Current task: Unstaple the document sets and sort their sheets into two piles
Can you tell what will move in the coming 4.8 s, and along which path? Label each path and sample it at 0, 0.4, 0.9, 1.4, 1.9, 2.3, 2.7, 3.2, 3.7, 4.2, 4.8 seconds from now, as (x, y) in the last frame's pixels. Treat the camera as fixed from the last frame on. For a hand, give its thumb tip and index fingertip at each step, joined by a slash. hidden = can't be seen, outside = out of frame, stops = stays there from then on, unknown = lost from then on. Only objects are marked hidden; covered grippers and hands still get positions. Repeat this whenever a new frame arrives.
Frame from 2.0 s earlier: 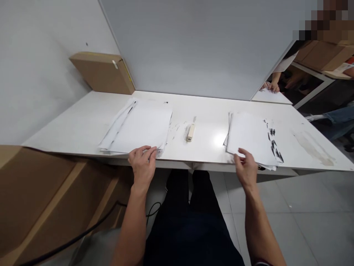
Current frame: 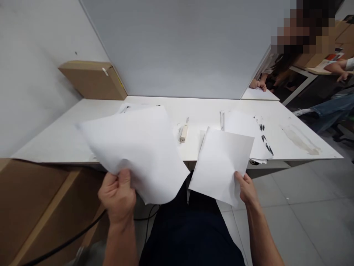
blank white paper set: (222, 166) (197, 175) (200, 181) (206, 125) (200, 125) (199, 122) (203, 150) (204, 186) (203, 182) (202, 177) (243, 142)
left hand: (127, 169)/(128, 165) (174, 164)/(176, 161) (183, 170)/(183, 167) (175, 134)/(175, 131) (174, 127)/(175, 121) (173, 129)/(174, 121) (177, 142)/(178, 140) (177, 148)/(179, 141) (179, 145)/(180, 136) (177, 143)/(182, 135) (179, 146)/(185, 136)
right hand: (235, 171)/(234, 170) (221, 175)/(216, 175) (214, 186)/(209, 186) (223, 144)/(219, 141) (212, 138)/(210, 135) (213, 138)/(210, 137) (219, 160)/(216, 161) (218, 184)/(214, 182) (218, 180)/(214, 179) (217, 176)/(215, 177) (252, 149)/(253, 148)

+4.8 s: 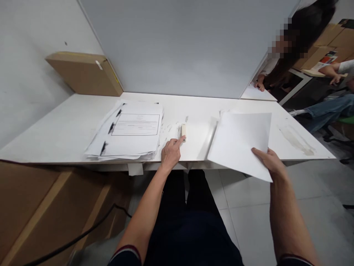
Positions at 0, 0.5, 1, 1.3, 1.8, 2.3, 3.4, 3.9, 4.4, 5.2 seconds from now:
paper set with printed form: (134, 129) (134, 129) (136, 132) (173, 147) (199, 176) (197, 180) (195, 179) (198, 177) (200, 112) (196, 112)
left hand: (178, 146)/(184, 136) (148, 155)/(148, 147) (146, 149)/(147, 148) (184, 182)/(189, 180) (167, 176)/(167, 178) (171, 167)/(176, 166) (176, 167)/(171, 175) (179, 170)/(181, 167) (168, 126)/(167, 119) (162, 131)/(147, 115)
right hand: (251, 149)/(252, 149) (248, 150)/(251, 145) (206, 170)/(206, 164) (208, 162)/(193, 162) (214, 183)/(210, 178) (220, 178)/(213, 177) (221, 176)/(214, 174) (216, 183)/(211, 178) (220, 137)/(216, 133) (236, 123)/(230, 124)

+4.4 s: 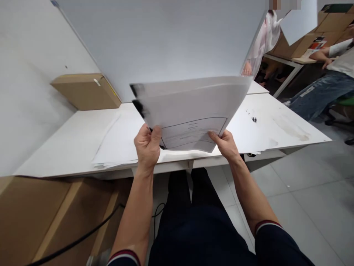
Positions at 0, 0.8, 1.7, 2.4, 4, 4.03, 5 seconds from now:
paper set with printed form: (189, 112) (184, 113) (184, 137) (199, 176) (230, 129) stops
left hand: (159, 128)/(159, 122) (156, 133)/(141, 121) (171, 146)/(171, 146) (173, 141)/(174, 137) (179, 152)/(181, 146) (178, 154)/(180, 148) (142, 156)/(141, 152)
right hand: (210, 133)/(207, 130) (221, 118)/(217, 119) (218, 126)/(221, 132) (217, 176)/(213, 179) (255, 130)/(260, 131) (256, 130)/(261, 130) (204, 167)/(202, 163)

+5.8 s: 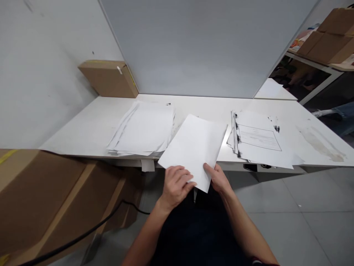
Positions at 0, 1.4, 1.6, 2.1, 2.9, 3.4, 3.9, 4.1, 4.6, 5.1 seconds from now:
blank white paper set: (195, 149) (211, 161) (210, 155) (206, 121) (208, 117) (207, 140) (217, 138) (220, 161) (216, 184) (217, 179)
left hand: (191, 180)/(192, 178) (185, 168)/(182, 168) (190, 162)/(188, 159) (186, 127)/(178, 118) (178, 130)/(161, 115) (186, 147)/(185, 148) (180, 137)/(179, 134) (184, 136)/(184, 134) (186, 143)/(186, 135) (186, 144)/(189, 134)
right hand: (204, 163)/(201, 163) (222, 178)/(220, 177) (221, 174)/(217, 172) (218, 135)/(217, 130) (251, 123)/(245, 122) (236, 135)/(234, 139) (254, 137)/(251, 144) (240, 163)/(239, 172) (231, 183)/(226, 184) (233, 180)/(228, 180)

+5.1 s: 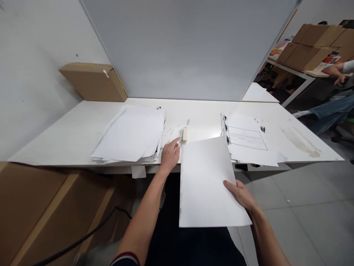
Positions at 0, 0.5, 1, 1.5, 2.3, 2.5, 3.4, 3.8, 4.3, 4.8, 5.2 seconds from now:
blank white paper set: (209, 182) (209, 179) (249, 139) stops
blank white paper set: (131, 134) (131, 134) (131, 134) (131, 134) (188, 173) (195, 186) (199, 189) (199, 187) (206, 146) (197, 125) (195, 117)
left hand: (178, 147)/(179, 138) (175, 149)/(184, 140) (176, 160)/(178, 154) (135, 162)/(137, 156) (175, 188)/(170, 184) (166, 173)/(172, 176) (167, 167)/(170, 164) (179, 169)/(176, 172) (176, 154)/(178, 153) (173, 136)/(173, 132) (172, 136)/(172, 133)
right hand: (223, 181)/(219, 182) (224, 179)/(220, 180) (261, 145)/(263, 147) (241, 155)/(243, 149) (206, 173)/(203, 171) (214, 182)/(209, 179) (228, 174)/(225, 172) (218, 180)/(213, 174) (229, 157)/(224, 153) (214, 140)/(210, 136) (221, 138)/(217, 139)

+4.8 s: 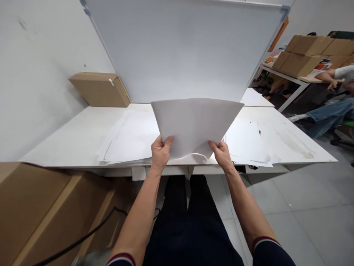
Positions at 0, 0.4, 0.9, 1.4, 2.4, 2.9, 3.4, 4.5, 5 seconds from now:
blank white paper set: (194, 128) (192, 120) (197, 146) (208, 152) (204, 181) (227, 160) (241, 139) stops
blank white paper set: (131, 137) (131, 137) (131, 137) (131, 137) (131, 137) (131, 137) (131, 137) (173, 153) (196, 168)
left hand: (172, 138)/(172, 134) (171, 137)/(171, 135) (178, 152)/(175, 145) (171, 141)/(168, 141) (175, 150)/(183, 141) (178, 152)/(182, 142) (153, 158)/(149, 153) (183, 184)/(188, 182) (182, 182)/(181, 179)
right hand: (210, 141)/(206, 138) (216, 139)/(212, 140) (228, 139)/(222, 142) (236, 153)/(239, 160) (218, 180)/(215, 182) (239, 165)/(239, 165) (268, 140)/(278, 137) (191, 162)/(187, 164) (212, 173)/(211, 171)

